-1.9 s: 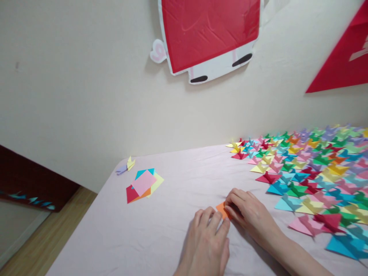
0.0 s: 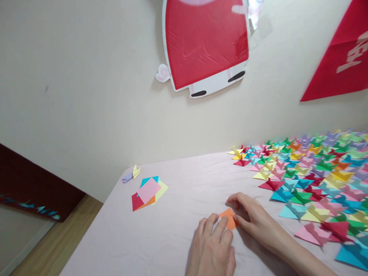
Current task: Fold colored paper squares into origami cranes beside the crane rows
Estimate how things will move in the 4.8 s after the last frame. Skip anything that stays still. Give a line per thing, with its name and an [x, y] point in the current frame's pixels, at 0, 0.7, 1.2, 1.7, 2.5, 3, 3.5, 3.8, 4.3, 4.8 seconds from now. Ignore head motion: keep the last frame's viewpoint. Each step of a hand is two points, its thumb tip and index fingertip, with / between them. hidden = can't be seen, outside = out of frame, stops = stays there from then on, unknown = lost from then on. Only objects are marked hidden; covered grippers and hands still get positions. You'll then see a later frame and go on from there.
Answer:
orange folded origami paper: [229, 219] [229, 220] [226, 215] [221, 216] [222, 220] stops
left hand: [232, 247]/[232, 236] [230, 246]/[230, 239] [225, 246]/[230, 225] [216, 236]/[225, 220] [219, 229]/[223, 228] [215, 221]/[218, 226] [214, 223]/[218, 225] [214, 223]/[217, 225] [214, 224]/[220, 221] [214, 223]/[219, 222]
right hand: [239, 216]/[230, 207] [239, 214]/[230, 205] [235, 219]/[233, 221] [231, 220]/[225, 221] [231, 223]/[227, 229] [227, 220]/[228, 226] [228, 219]/[229, 225] [230, 219]/[229, 225] [234, 219]/[228, 219] [231, 218]/[225, 219]

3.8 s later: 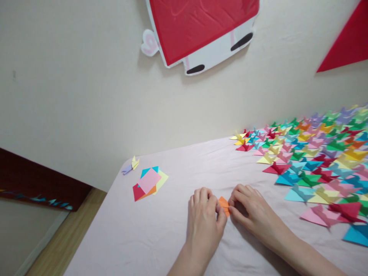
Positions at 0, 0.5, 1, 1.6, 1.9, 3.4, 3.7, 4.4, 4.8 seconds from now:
left hand: [216, 209]/[220, 211] [216, 210]/[222, 208] [216, 209]/[221, 209] [217, 209]/[221, 209] [216, 210]/[221, 209] [215, 212]/[219, 205] [215, 215]/[221, 204] [230, 203]/[224, 202] [218, 218]/[233, 209]
right hand: [232, 205]/[232, 210] [237, 205]/[231, 205] [233, 204]/[228, 205] [228, 205]/[226, 206] [236, 208]/[226, 205] [232, 207]/[226, 205] [240, 207]/[227, 200] [239, 204]/[235, 199] [238, 201]/[233, 208]

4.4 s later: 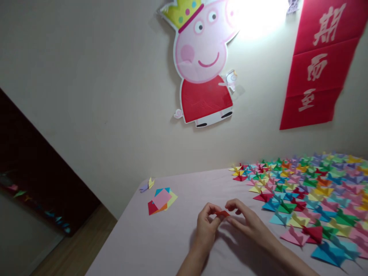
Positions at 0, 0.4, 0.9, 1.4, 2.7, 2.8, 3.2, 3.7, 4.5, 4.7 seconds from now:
orange folded origami paper: [223, 215] [224, 220] [225, 220] stops
left hand: [223, 215]/[220, 215] [216, 231]/[228, 223] [219, 240]/[228, 230] [222, 244]/[228, 231] [225, 240]/[226, 225] [225, 240]/[226, 225] [225, 240]/[227, 226] [225, 243]/[227, 227] [222, 238]/[226, 223] [225, 239]/[231, 223]
right hand: [230, 216]/[227, 213] [232, 219]/[229, 225] [232, 223]/[231, 228] [230, 219]/[231, 225] [231, 220]/[229, 221] [231, 221]/[229, 220] [232, 222]/[228, 220] [239, 224]/[229, 219] [238, 223]/[229, 218] [238, 222]/[229, 216]

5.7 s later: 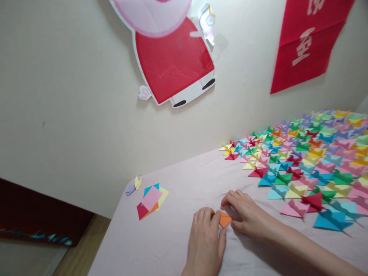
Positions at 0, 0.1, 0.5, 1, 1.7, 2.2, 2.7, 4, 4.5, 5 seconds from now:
left hand: [221, 230]/[224, 215] [220, 228]/[223, 215] [220, 224]/[225, 226] [220, 217]/[221, 221] [218, 215]/[220, 219] [218, 216]/[220, 219] [217, 216]/[219, 219] [217, 218]/[220, 215] stops
right hand: [239, 222]/[225, 212] [239, 222]/[226, 216] [234, 219]/[225, 218] [226, 213]/[228, 219] [227, 210]/[228, 217] [229, 210]/[230, 216] [229, 210]/[230, 216] [233, 212]/[226, 213] [229, 213]/[227, 222] [235, 213]/[235, 226]

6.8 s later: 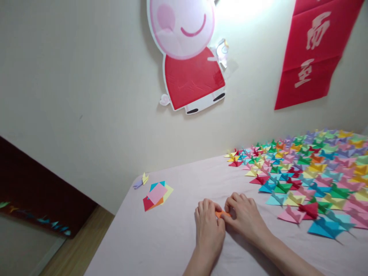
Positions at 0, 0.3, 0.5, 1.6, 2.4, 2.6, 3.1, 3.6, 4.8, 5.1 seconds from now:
orange folded origami paper: [220, 214] [221, 214] [222, 214] [221, 205] [217, 201] [215, 200] [217, 201] [217, 204] stops
left hand: [216, 220]/[221, 214] [217, 220]/[221, 212] [217, 221]/[221, 212] [216, 203]/[217, 205] [217, 201]/[218, 206] [215, 198]/[215, 204] [215, 199]/[217, 204] [217, 201]/[217, 204] [215, 200]/[216, 207] [213, 202]/[216, 206]
right hand: [227, 211]/[227, 213] [232, 212]/[227, 212] [235, 211]/[227, 211] [224, 202]/[224, 205] [220, 202]/[224, 208] [222, 200]/[226, 208] [221, 198]/[223, 205] [219, 204]/[223, 211] [223, 203]/[227, 210] [222, 205]/[226, 212]

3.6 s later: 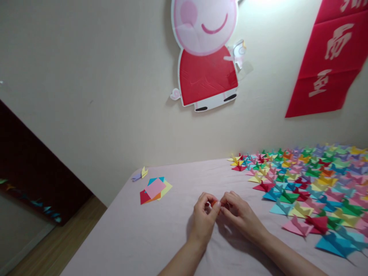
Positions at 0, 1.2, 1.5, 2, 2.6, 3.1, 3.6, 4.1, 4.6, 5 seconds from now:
right hand: [220, 205]/[223, 213] [224, 205]/[228, 213] [223, 206]/[227, 215] [224, 204]/[227, 211] [221, 201]/[225, 207] stops

